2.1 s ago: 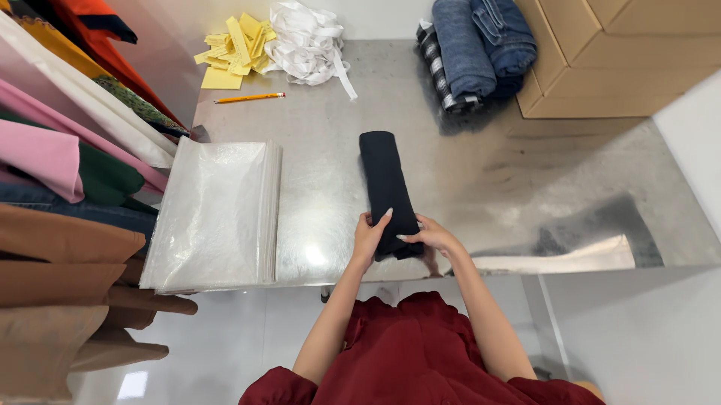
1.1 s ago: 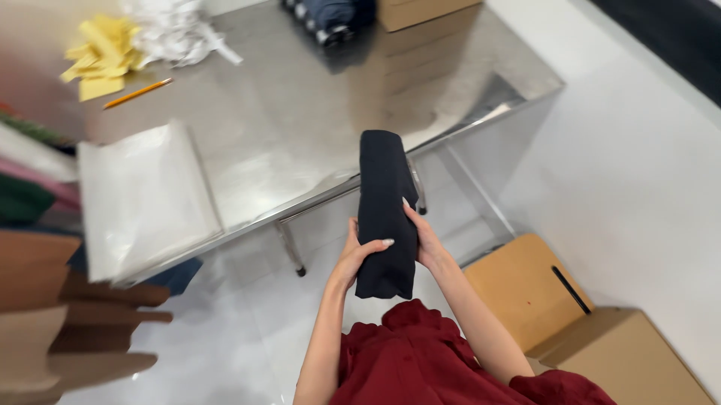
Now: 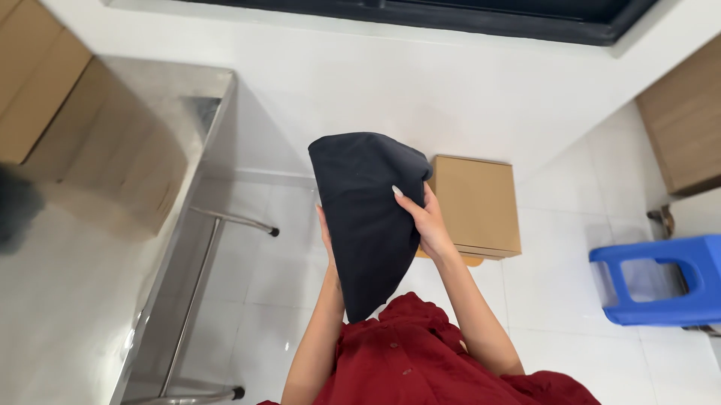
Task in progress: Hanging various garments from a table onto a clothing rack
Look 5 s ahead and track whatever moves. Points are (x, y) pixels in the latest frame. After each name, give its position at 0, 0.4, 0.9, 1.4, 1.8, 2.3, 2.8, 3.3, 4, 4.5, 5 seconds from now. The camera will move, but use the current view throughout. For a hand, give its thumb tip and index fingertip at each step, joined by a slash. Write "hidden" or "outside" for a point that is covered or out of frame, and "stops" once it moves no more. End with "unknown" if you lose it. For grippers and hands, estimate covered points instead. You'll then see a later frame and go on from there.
black printed T-shirt: (366, 214) (349, 215) (216, 323) outside outside outside outside outside outside outside outside
left hand: (331, 198)/(363, 201) (273, 244)/(307, 237) outside outside outside outside outside outside outside outside outside
right hand: (393, 192)/(400, 176) (390, 182)/(398, 166) (231, 246)/(237, 235) (131, 387)/(121, 362) (139, 382)/(145, 361) outside outside outside outside outside outside

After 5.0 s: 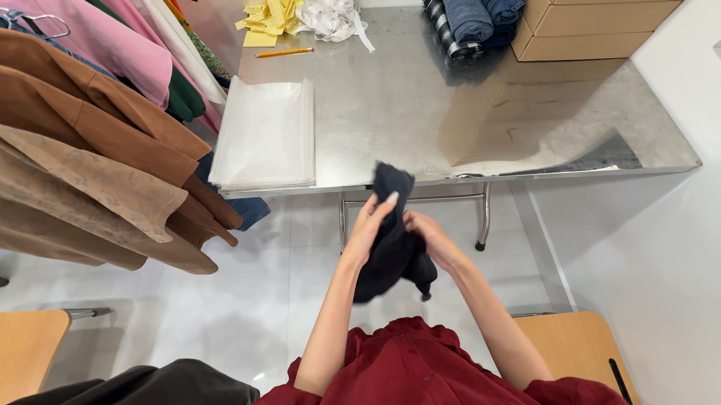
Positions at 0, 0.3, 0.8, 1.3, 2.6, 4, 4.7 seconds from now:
black printed T-shirt: (391, 239) (392, 244) (396, 232) (400, 229) (315, 249) (141, 318) (148, 312)
left hand: (398, 199)/(394, 185) (396, 203)/(401, 205) (417, 225)/(401, 226) (380, 203)/(369, 213) (200, 245)/(201, 240) (29, 306)/(24, 302) (38, 398)/(23, 399)
right hand: (406, 226)/(400, 227) (411, 207)/(405, 207) (409, 210)/(408, 220) (433, 202)/(431, 195) (378, 172)/(382, 183) outside outside

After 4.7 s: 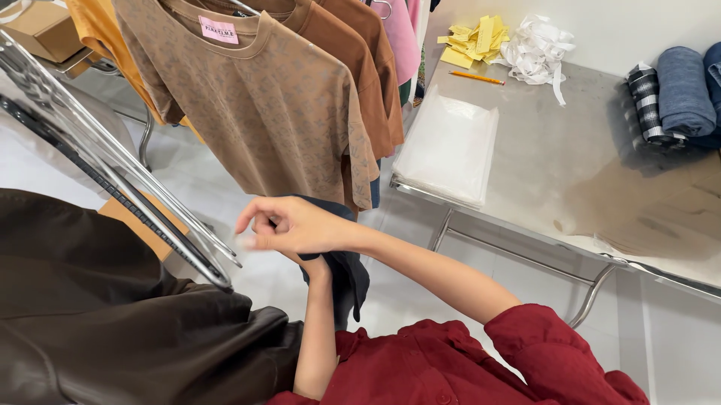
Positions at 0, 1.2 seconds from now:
black printed T-shirt: (341, 264) (318, 300)
left hand: (256, 295)/(242, 290) (247, 237)/(219, 236)
right hand: (246, 245)/(235, 231) (224, 262)/(224, 229)

